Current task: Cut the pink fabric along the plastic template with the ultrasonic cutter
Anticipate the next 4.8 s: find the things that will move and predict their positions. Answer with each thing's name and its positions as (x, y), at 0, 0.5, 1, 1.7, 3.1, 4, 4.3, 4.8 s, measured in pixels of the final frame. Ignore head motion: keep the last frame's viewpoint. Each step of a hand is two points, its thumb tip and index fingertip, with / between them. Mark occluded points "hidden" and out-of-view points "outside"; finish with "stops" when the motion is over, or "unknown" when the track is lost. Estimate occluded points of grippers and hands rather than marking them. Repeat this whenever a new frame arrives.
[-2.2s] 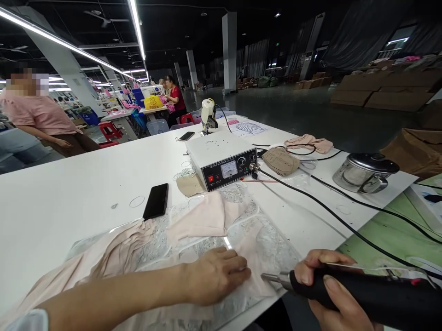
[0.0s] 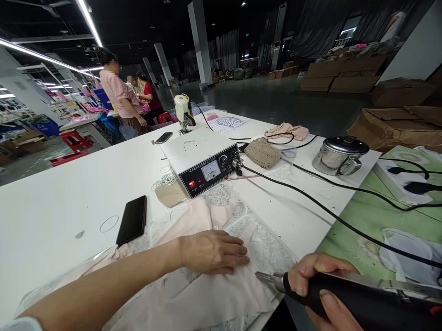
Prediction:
black handheld ultrasonic cutter: (366, 301) (363, 314) (360, 304) (346, 275) (340, 250) (339, 250) (335, 249) (346, 261)
left hand: (236, 276)/(246, 265) (239, 279)/(246, 267) (241, 285)/(248, 269) (241, 287)/(248, 271) (237, 285)/(248, 273) stops
right hand: (321, 281)/(322, 275) (329, 297)/(329, 286) (338, 288)/(335, 279) (310, 259)/(312, 249) (298, 235)/(301, 226) (301, 239)/(302, 230) (298, 238)/(300, 230) (311, 247)/(311, 238)

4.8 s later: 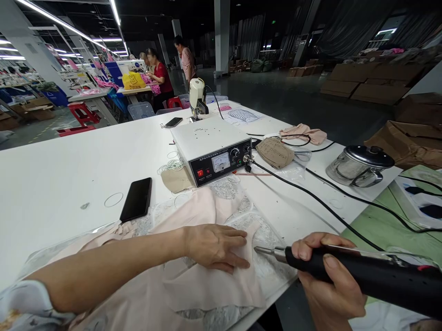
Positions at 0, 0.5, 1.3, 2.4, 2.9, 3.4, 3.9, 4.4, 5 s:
black handheld ultrasonic cutter: (363, 273) (359, 274) (360, 273) (353, 256) (353, 255) (352, 252) (353, 259) (348, 260) (349, 265)
left hand: (233, 276)/(246, 265) (234, 276)/(247, 266) (233, 273)/(242, 263) (235, 274)/(243, 265) (245, 265)/(245, 259) (239, 267)/(246, 262) stops
right hand: (324, 253)/(324, 244) (323, 256)/(322, 247) (323, 256)/(324, 249) (307, 235)/(312, 230) (307, 233)/(312, 228) (306, 231)/(311, 226) (314, 241)/(316, 232) (307, 243)/(310, 237) (312, 249)/(312, 243)

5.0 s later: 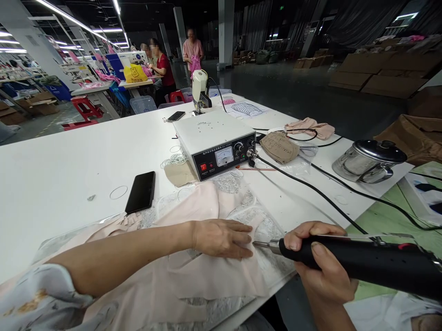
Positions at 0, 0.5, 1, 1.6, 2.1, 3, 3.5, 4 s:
black handheld ultrasonic cutter: (356, 258) (368, 270) (370, 275) (360, 295) (280, 320) stops
pale pink fabric piece: (235, 271) (235, 271) (234, 271) (238, 266) (205, 309) outside outside (114, 283)
left hand: (240, 258)/(249, 255) (241, 259)/(249, 256) (240, 258)/(247, 257) (219, 252)/(219, 253) (216, 290)/(209, 298) outside outside (77, 312)/(76, 324)
right hand: (316, 242)/(317, 236) (323, 250)/(323, 244) (322, 253)/(322, 247) (348, 266)/(349, 245) (274, 317)/(261, 283) outside outside (164, 282)/(144, 296)

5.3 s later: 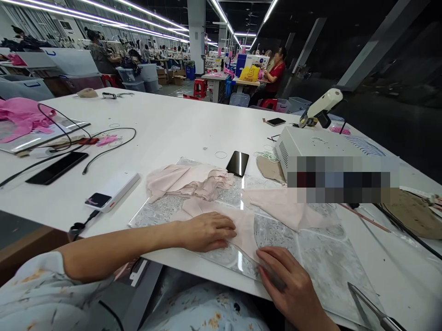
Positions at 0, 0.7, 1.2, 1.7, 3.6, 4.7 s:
pale pink fabric piece: (238, 231) (248, 238) (256, 253) (267, 253) (271, 235) (264, 236)
left hand: (228, 247)/(236, 239) (247, 235)/(247, 239) (259, 238)/(260, 242) (277, 243)/(273, 245) (296, 289)/(309, 275) (301, 288)/(308, 273)
right hand: (265, 265)/(256, 255) (276, 244)/(271, 248) (274, 243)/(269, 249) (296, 256)/(289, 264) unknown

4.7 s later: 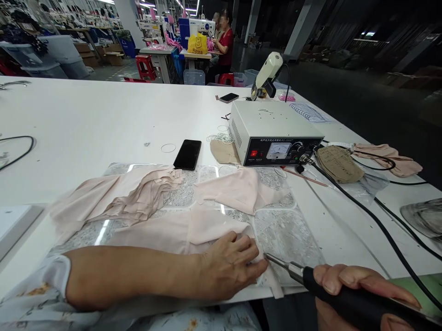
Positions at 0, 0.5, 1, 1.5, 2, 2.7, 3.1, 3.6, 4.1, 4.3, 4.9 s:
black handheld ultrasonic cutter: hidden (359, 299) (385, 312) (417, 326) outside stops
pale pink fabric piece: (221, 234) (221, 233) (224, 231) (235, 247) (228, 273) (200, 277) (191, 268) (196, 296) (191, 290) (188, 277) (192, 265)
left hand: (257, 280)/(263, 261) (258, 280)/(263, 261) (252, 261)/(264, 250) (248, 231)/(247, 237) (253, 258)/(247, 257) (216, 284)/(205, 273) (200, 262)/(201, 255) (212, 280)/(215, 271) (216, 266)/(216, 259) (205, 253)/(213, 239) (206, 226)/(209, 225)

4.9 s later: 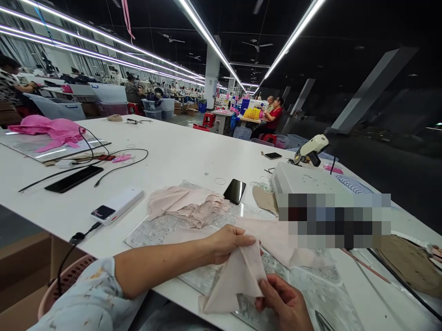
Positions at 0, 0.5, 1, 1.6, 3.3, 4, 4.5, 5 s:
pale pink fabric piece: (236, 274) (237, 275) (236, 275) (235, 276) (209, 294) (225, 251) (223, 253) (212, 240)
left hand: (261, 241)/(255, 248) (259, 237)/(257, 248) (260, 238)/(255, 249) (261, 240)/(251, 249) (197, 280)/(188, 281) (204, 241)/(205, 248) (200, 254)/(200, 257) (181, 217)/(189, 217)
right hand: (261, 280)/(257, 292) (258, 278)/(253, 287) (258, 282)/(249, 285) (254, 277)/(250, 291) (253, 296)/(256, 325) (266, 286)/(251, 273) (252, 293)/(243, 281) unknown

